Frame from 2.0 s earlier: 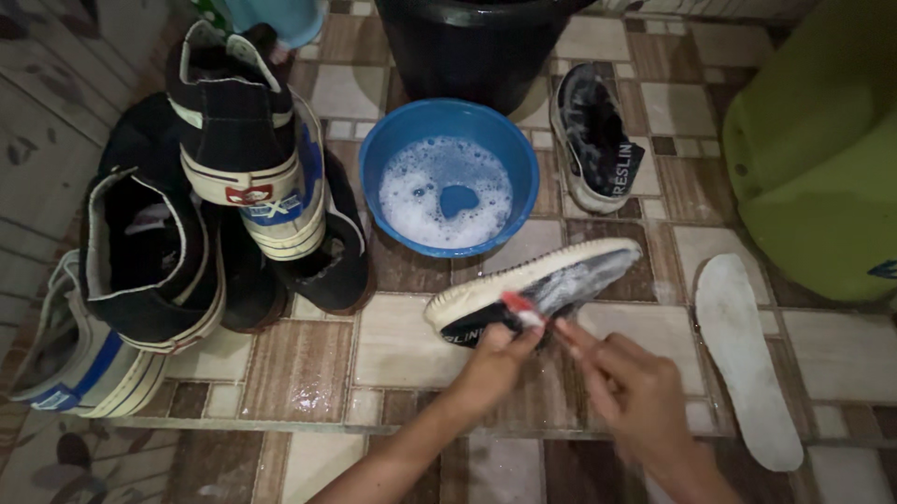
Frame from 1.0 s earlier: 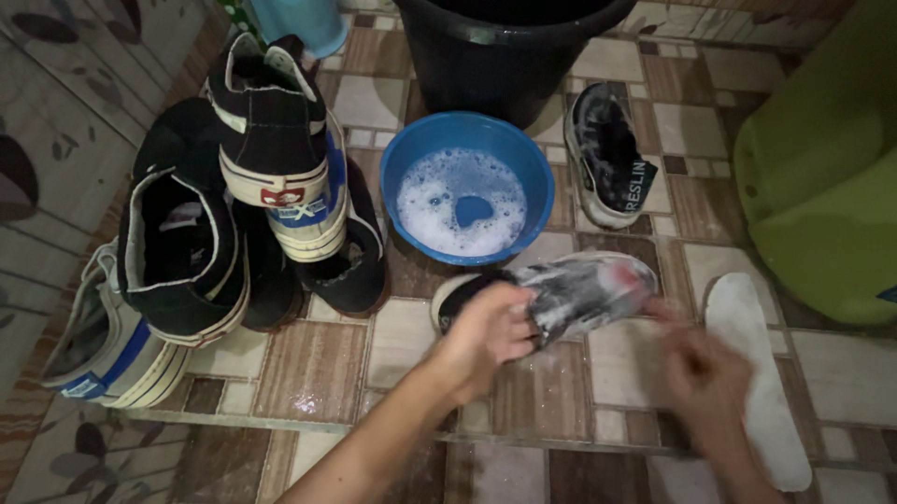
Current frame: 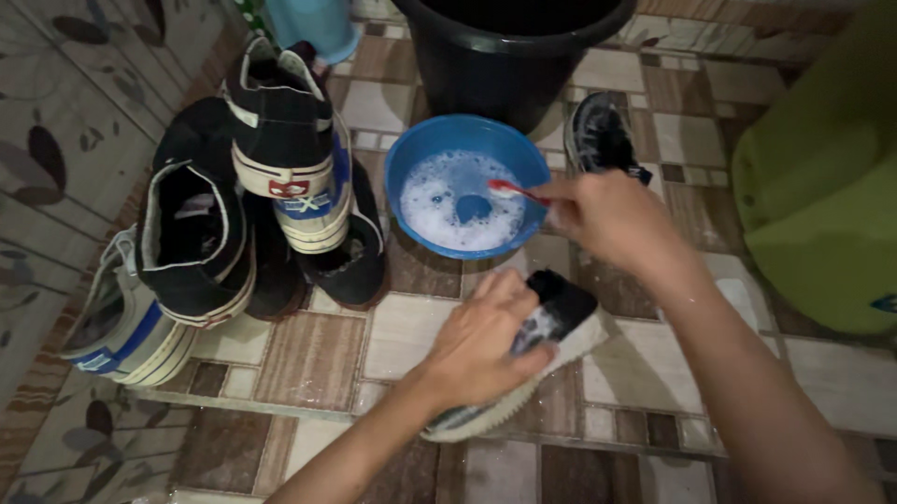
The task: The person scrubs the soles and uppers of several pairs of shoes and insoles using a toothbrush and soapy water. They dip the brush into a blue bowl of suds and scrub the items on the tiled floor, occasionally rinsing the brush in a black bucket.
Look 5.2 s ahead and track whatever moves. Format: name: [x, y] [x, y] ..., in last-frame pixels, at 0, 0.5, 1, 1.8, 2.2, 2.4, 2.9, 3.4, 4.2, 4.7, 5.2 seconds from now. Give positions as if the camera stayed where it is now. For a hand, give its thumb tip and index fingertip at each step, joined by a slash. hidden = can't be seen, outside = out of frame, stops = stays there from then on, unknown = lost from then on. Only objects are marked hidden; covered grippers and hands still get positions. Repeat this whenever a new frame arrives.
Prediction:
black knit slip-on sneaker with white sole: [530, 353] [517, 338] [524, 349] [525, 360] [530, 357] [528, 359] [536, 367] [539, 370] [475, 368] [479, 349] [479, 349]
red toothbrush: [535, 197] [585, 280] [583, 322] [616, 337] [569, 395] [626, 343] [616, 337] [633, 324] [502, 221] [596, 334] [573, 342]
left hand: [544, 354]/[529, 313] [532, 377]/[519, 292] [535, 397]/[534, 311] [539, 412]/[539, 320] [539, 413]/[529, 318] [532, 410]/[529, 315] [541, 422]/[540, 327] [544, 430]/[537, 342] [521, 357]/[535, 350] [520, 295]/[515, 306] [518, 297]/[513, 310]
right hand: [563, 209]/[537, 190] [608, 322]/[599, 302] [617, 366]/[591, 328] [645, 383]/[630, 367] [634, 410]/[612, 384] [661, 384]/[643, 347] [647, 370]/[625, 340] [649, 356]/[634, 332] [521, 219]/[505, 212] [633, 367]/[620, 341] [597, 367]/[582, 339]

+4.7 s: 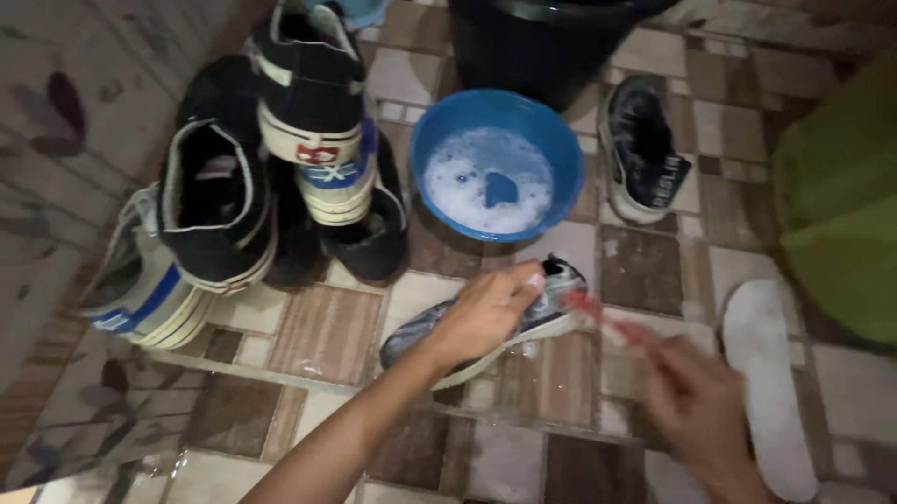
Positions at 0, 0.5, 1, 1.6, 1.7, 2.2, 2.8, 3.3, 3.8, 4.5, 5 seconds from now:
black knit slip-on sneaker with white sole: [493, 330] [493, 331] [493, 333] [489, 344] [488, 346] [599, 306] [601, 270] [659, 214] [654, 218] [629, 216] [619, 245]
red toothbrush: [614, 323] [590, 330] [615, 328] [608, 330] [587, 325] [732, 315] [638, 250] [638, 266] [645, 263] [633, 240] [690, 260]
left hand: [540, 279]/[533, 289] [537, 281]/[530, 294] [518, 274]/[531, 306] [518, 291]/[527, 307] [524, 293]/[521, 311] [572, 330]/[595, 312] [557, 244]/[598, 213] [573, 142]/[664, 168] [539, 146]/[664, 179] [525, 141]/[633, 171] [495, 194]/[646, 208]
right hand: [650, 359]/[639, 332] [612, 357]/[600, 328] [640, 352]/[631, 325] [639, 341]/[631, 310] [632, 353]/[621, 319] [743, 346]/[750, 316] [677, 296]/[667, 252] [687, 304]/[687, 269] [691, 318]/[690, 275] [679, 289]/[677, 250] [704, 309]/[710, 264]

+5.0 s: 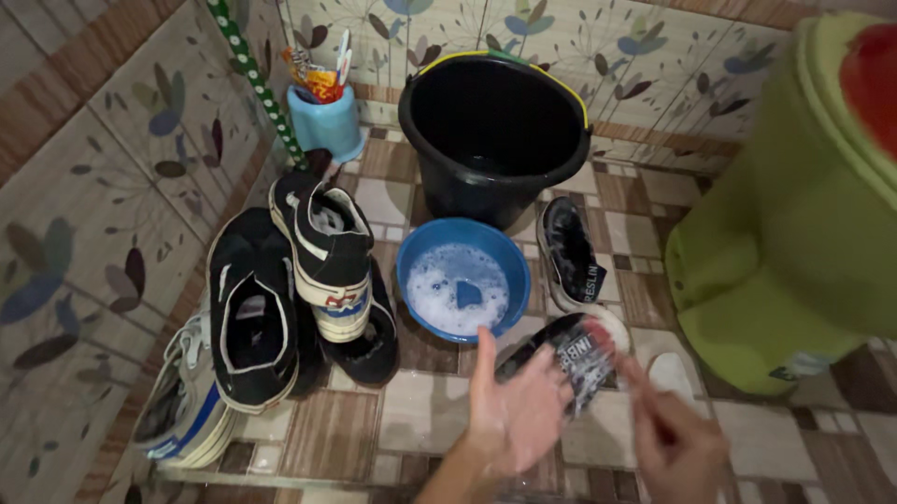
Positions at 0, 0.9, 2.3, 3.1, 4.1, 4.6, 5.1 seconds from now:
black knit slip-on sneaker with white sole: [568, 361] [540, 372] [506, 382] [480, 408] [468, 411] [458, 414] [452, 401]
red toothbrush: [619, 361] [558, 391] [556, 383] [539, 409] [504, 414] [518, 404] [481, 303]
left hand: [477, 329]/[582, 330] [435, 339]/[530, 351] [507, 366]/[517, 352] [484, 344]/[485, 363] [424, 334]/[460, 362] [412, 349]/[449, 366] [422, 358]/[425, 365]
right hand: [634, 397]/[632, 364] [593, 431]/[589, 411] [597, 421]/[588, 387] [544, 417]/[535, 401] [519, 420]/[514, 407] [531, 407]/[523, 395] [496, 297]/[494, 294]

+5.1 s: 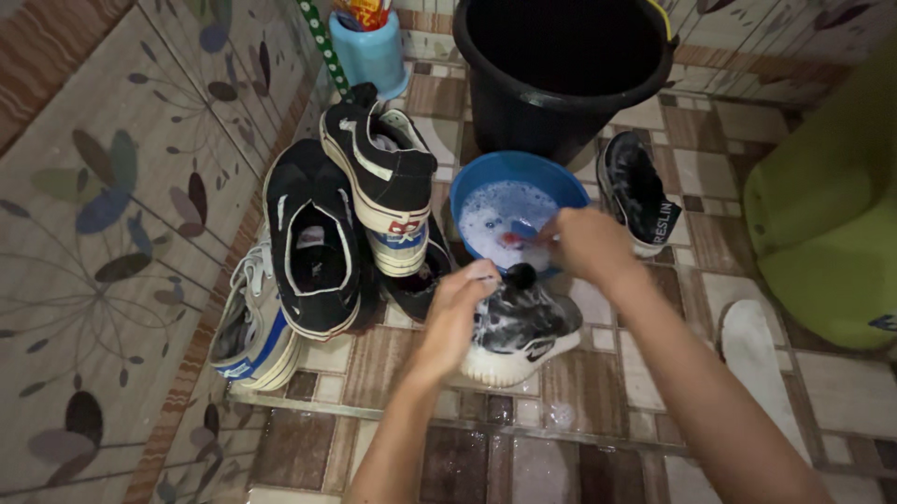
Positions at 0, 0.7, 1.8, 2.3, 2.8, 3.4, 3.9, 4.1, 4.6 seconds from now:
black knit slip-on sneaker with white sole: [519, 329] [533, 328] [535, 324] [536, 323] [534, 326] [531, 336] [528, 348] stops
red toothbrush: [541, 239] [541, 332] [567, 348] [582, 366] [553, 362] [552, 360] [583, 331] [555, 383] [631, 297]
left hand: [487, 285]/[489, 294] [490, 281]/[514, 304] [505, 289]/[505, 301] [502, 285]/[510, 294] [502, 291]/[504, 307] [486, 310]/[495, 311] [482, 315]/[487, 325] [494, 322]/[495, 334] [486, 321]/[485, 334]
right hand: [558, 232]/[554, 230] [569, 358]/[569, 349] [582, 359]/[582, 357] [589, 369]/[585, 363] [584, 379]/[579, 371] [575, 365]/[573, 366] [589, 339]/[587, 342] [582, 388]/[578, 388] [641, 311]/[647, 316]

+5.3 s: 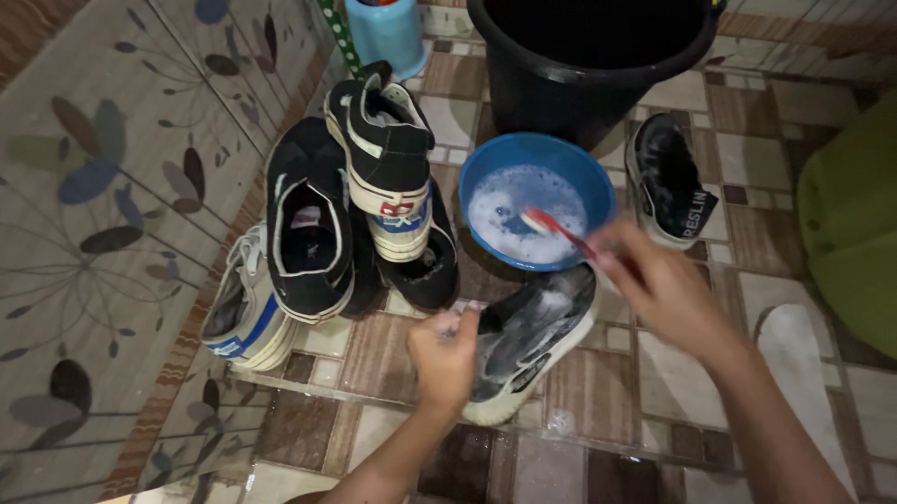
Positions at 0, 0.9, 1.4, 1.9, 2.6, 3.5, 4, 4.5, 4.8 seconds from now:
black knit slip-on sneaker with white sole: [530, 339] [547, 334] [544, 346] [544, 336] [538, 327] [551, 342] [553, 336] [536, 362] [561, 363]
red toothbrush: [577, 244] [585, 344] [596, 312] [585, 318] [585, 326] [600, 317] [634, 295] [599, 255] [640, 267]
white insole: hidden hidden hidden hidden hidden [543, 360] [523, 355] [471, 322] [488, 318]
left hand: [473, 310]/[471, 333] [512, 392]/[524, 369] [520, 405]/[531, 413] [536, 390]/[527, 380] [537, 378]/[529, 364] [548, 355]/[535, 345] [520, 340]/[526, 318] [368, 294]/[381, 275] [394, 298]/[406, 280]
right hand: [603, 265]/[602, 247] [606, 354]/[609, 346] [548, 372]/[575, 339] [553, 369]/[561, 339] [554, 371]/[560, 345] [561, 376]/[580, 341] [592, 334]/[589, 304] [581, 288]/[595, 275] [626, 290]/[635, 282]

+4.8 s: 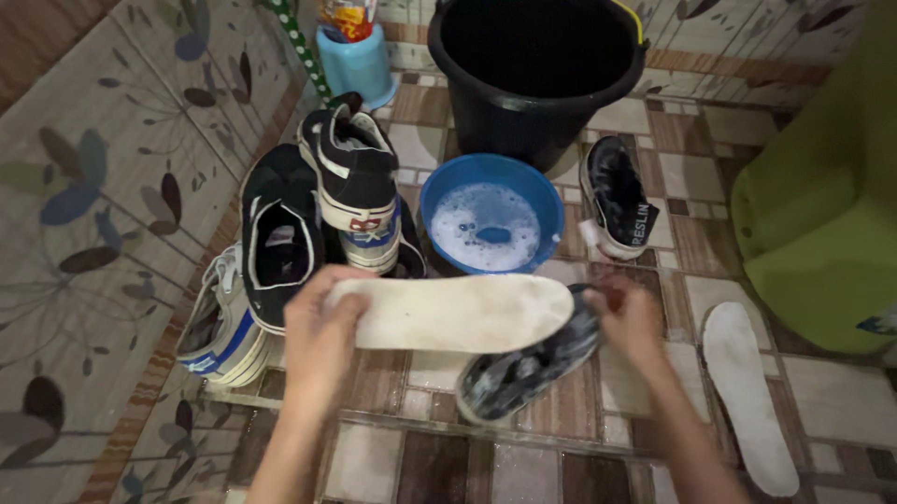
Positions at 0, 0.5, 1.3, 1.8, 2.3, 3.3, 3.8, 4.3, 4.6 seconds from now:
black knit slip-on sneaker with white sole: [533, 361] [634, 273] stops
red toothbrush: [600, 266] [751, 251] [519, 230] [538, 374] [607, 333] [603, 365] [616, 375] [561, 396] [560, 370]
white insole: [451, 314] [524, 349] [537, 350] [542, 339] [544, 344] [549, 348] stops
left hand: [363, 299]/[374, 282] [450, 348]/[464, 333] [479, 371]/[487, 353] [499, 393]/[493, 378] [482, 404]/[488, 378] [473, 416]/[487, 375] [462, 421]/[489, 369] [474, 421]/[489, 379] [476, 414]/[486, 377]
right hand: [588, 288]/[598, 280] [720, 271]/[731, 271] [541, 245]/[531, 231] [582, 414]/[569, 385] [620, 390]/[614, 373] [622, 418]/[609, 389] [643, 423]/[628, 401] [595, 440]/[578, 417] [604, 413]/[581, 376]

